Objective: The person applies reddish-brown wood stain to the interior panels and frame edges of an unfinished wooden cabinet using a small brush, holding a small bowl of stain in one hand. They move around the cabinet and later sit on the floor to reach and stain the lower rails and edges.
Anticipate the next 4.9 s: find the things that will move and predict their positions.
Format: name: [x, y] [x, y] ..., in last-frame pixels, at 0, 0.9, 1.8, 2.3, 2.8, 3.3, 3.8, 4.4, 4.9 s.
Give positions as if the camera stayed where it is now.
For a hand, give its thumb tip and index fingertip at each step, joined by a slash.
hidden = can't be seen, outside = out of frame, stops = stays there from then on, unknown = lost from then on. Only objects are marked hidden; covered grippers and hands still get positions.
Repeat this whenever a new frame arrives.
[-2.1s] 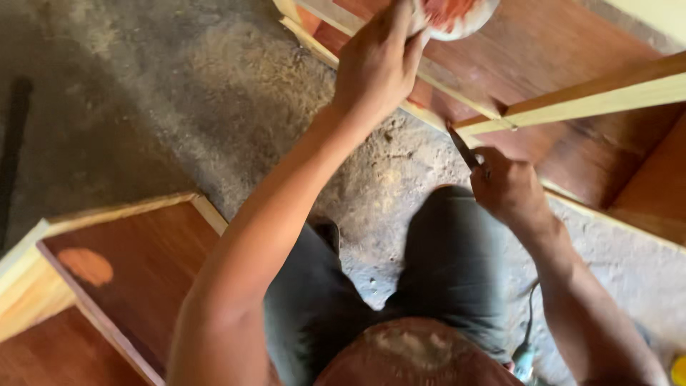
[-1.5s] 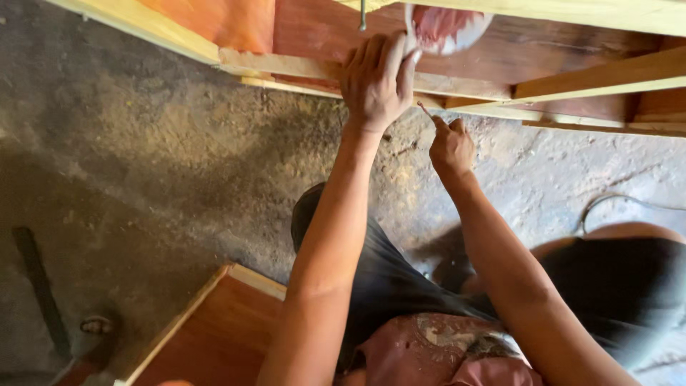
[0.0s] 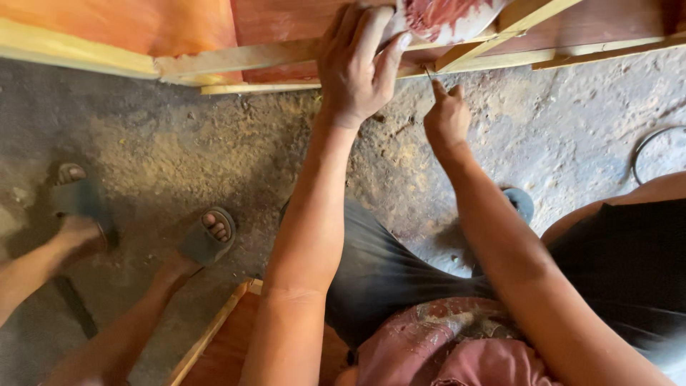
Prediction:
small white handled cup of red paste: [447, 15] [436, 31] [443, 23] [447, 20] [448, 24] [440, 25] [436, 28] [435, 32] [441, 24]
small black-handled knife: [434, 84] [395, 89] [430, 91] [411, 91] [392, 87] [435, 83] [429, 83] [420, 89] [424, 102]
right hand: [439, 98]/[432, 70] [399, 99]/[397, 77] [414, 93]/[417, 74] [399, 88]/[401, 60] [395, 87]/[396, 68] [420, 88]/[427, 63] [421, 89]/[423, 69] [418, 90]/[421, 66] [422, 88]/[421, 75]

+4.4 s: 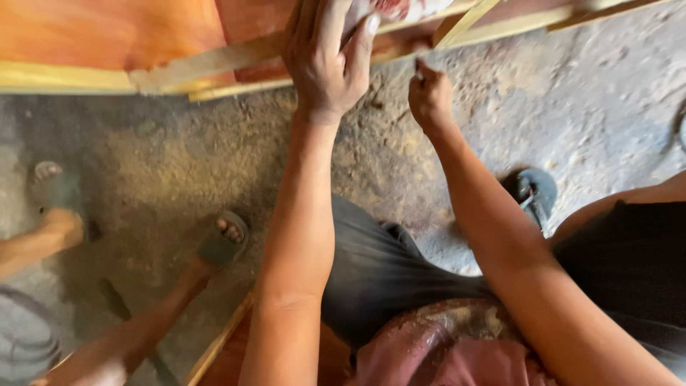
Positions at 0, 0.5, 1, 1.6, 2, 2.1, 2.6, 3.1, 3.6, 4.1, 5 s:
small white handled cup of red paste: [408, 6] outside [413, 2] outside outside outside [373, 89] [447, 94] [468, 80] [446, 86] [426, 104]
small black-handled knife: [419, 70] [425, 83] [429, 64] [431, 60] [419, 68] [435, 78] [557, 4] [488, 34] [514, 61] [491, 88] [489, 37]
left hand: [371, 15]/outside [373, 12]/outside [373, 16]/outside [376, 13]/[359, 1] [370, 13]/[354, 6] [368, 12]/[352, 9] [344, 120]/[335, 126] [419, 121]/[408, 122] [433, 113]/[429, 102] [418, 115]/[411, 111] [406, 129]/[397, 124]
right hand: [416, 71]/[418, 44] [421, 69]/[419, 54] [420, 74]/[431, 47] [422, 68]/[428, 46] [418, 74]/[412, 59] [441, 80]/[435, 75] [561, 4]/outside [498, 36]/[481, 29] [527, 70]/[518, 60] [500, 79]/[486, 74] [479, 34]/[454, 36]

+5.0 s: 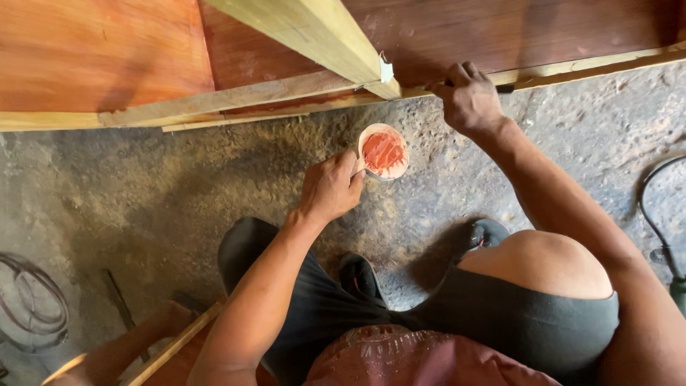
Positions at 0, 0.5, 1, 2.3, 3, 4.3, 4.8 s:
small white handled cup of red paste: [383, 151] [385, 148] [388, 149] [392, 145] [403, 142] stops
small black-handled knife: [461, 88] [456, 84] [466, 80] [444, 52] [489, 60] [470, 94] [488, 85]
left hand: [362, 172]/[353, 167] [363, 169]/[355, 163] [365, 170]/[356, 166] [370, 167]/[358, 165] [379, 162]/[368, 160] stops
right hand: [451, 85]/[428, 84] [445, 87]/[422, 88] [453, 78]/[434, 84] [438, 68]/[412, 74] [467, 60]/[452, 59] [465, 92]/[447, 94] [473, 88]/[451, 82]

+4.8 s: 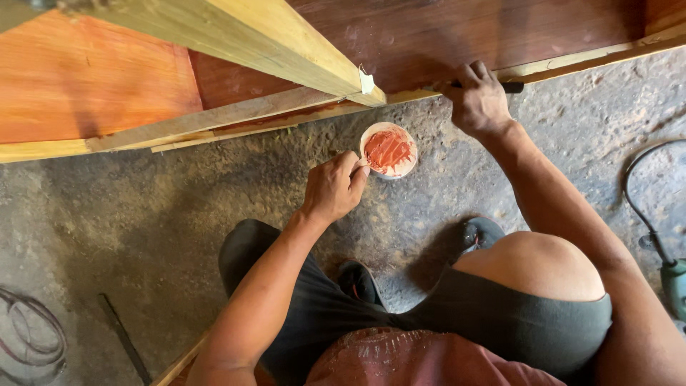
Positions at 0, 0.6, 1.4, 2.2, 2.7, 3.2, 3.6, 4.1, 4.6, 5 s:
small white handled cup of red paste: [388, 150] [387, 150] [386, 139] [390, 144] [417, 134] [405, 137] [395, 138] [392, 137] [390, 140] [382, 137]
small black-handled knife: [469, 87] [451, 98] [459, 88] [468, 120] [468, 134] [458, 131] [499, 75] [510, 74] [479, 87] [492, 89]
left hand: [366, 167]/[358, 168] [365, 167]/[355, 168] [365, 164]/[353, 158] [371, 166]/[364, 157] [393, 155]/[388, 151] [379, 158]/[372, 156] [372, 160]/[365, 156] [368, 161]/[361, 157] [366, 164]/[359, 160] [361, 163]/[353, 154]
right hand: [456, 90]/[434, 85] [445, 96]/[421, 91] [453, 110]/[441, 85] [474, 132]/[467, 114] [482, 146]/[472, 131] [468, 136]/[458, 126] [486, 72]/[468, 72] [502, 72]/[488, 66] [488, 108]/[468, 81] [504, 105]/[487, 77]

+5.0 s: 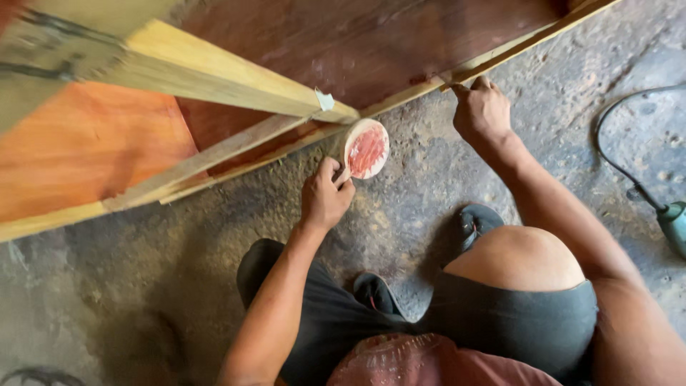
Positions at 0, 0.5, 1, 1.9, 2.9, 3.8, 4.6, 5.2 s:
small white handled cup of red paste: [364, 149] [366, 84] [414, 123] [454, 118] [390, 34] [416, 43] [429, 43] [433, 40]
small black-handled knife: [454, 87] [581, 71] [494, 174] [474, 172] [493, 93] hidden hidden hidden
left hand: [350, 176]/[340, 169] [335, 132]/[323, 119] [403, 172]/[405, 166] unknown
right hand: [469, 98]/[448, 77] [604, 95]/[590, 86] [484, 154]/[484, 160] [441, 154]/[445, 156] [483, 105]/[473, 88] [406, 111]/[412, 101] [432, 104]/[422, 92] [433, 90]/[424, 82]

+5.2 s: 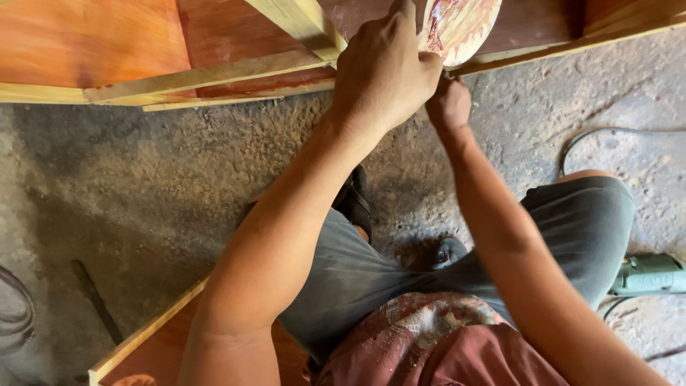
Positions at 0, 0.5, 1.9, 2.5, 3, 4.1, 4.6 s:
left hand: [418, 52]/[407, 22] [426, 54]/[420, 3] [422, 46]/outside [435, 48]/outside [425, 52]/[414, 7] [417, 55]/[402, 13] [416, 54]/[400, 28]
right hand: [441, 75]/[434, 64] [442, 75]/[437, 67] [423, 73]/[427, 62] [427, 72]/[443, 58] [440, 73]/[439, 59] [438, 61]/[433, 31] [479, 37]/[479, 16]

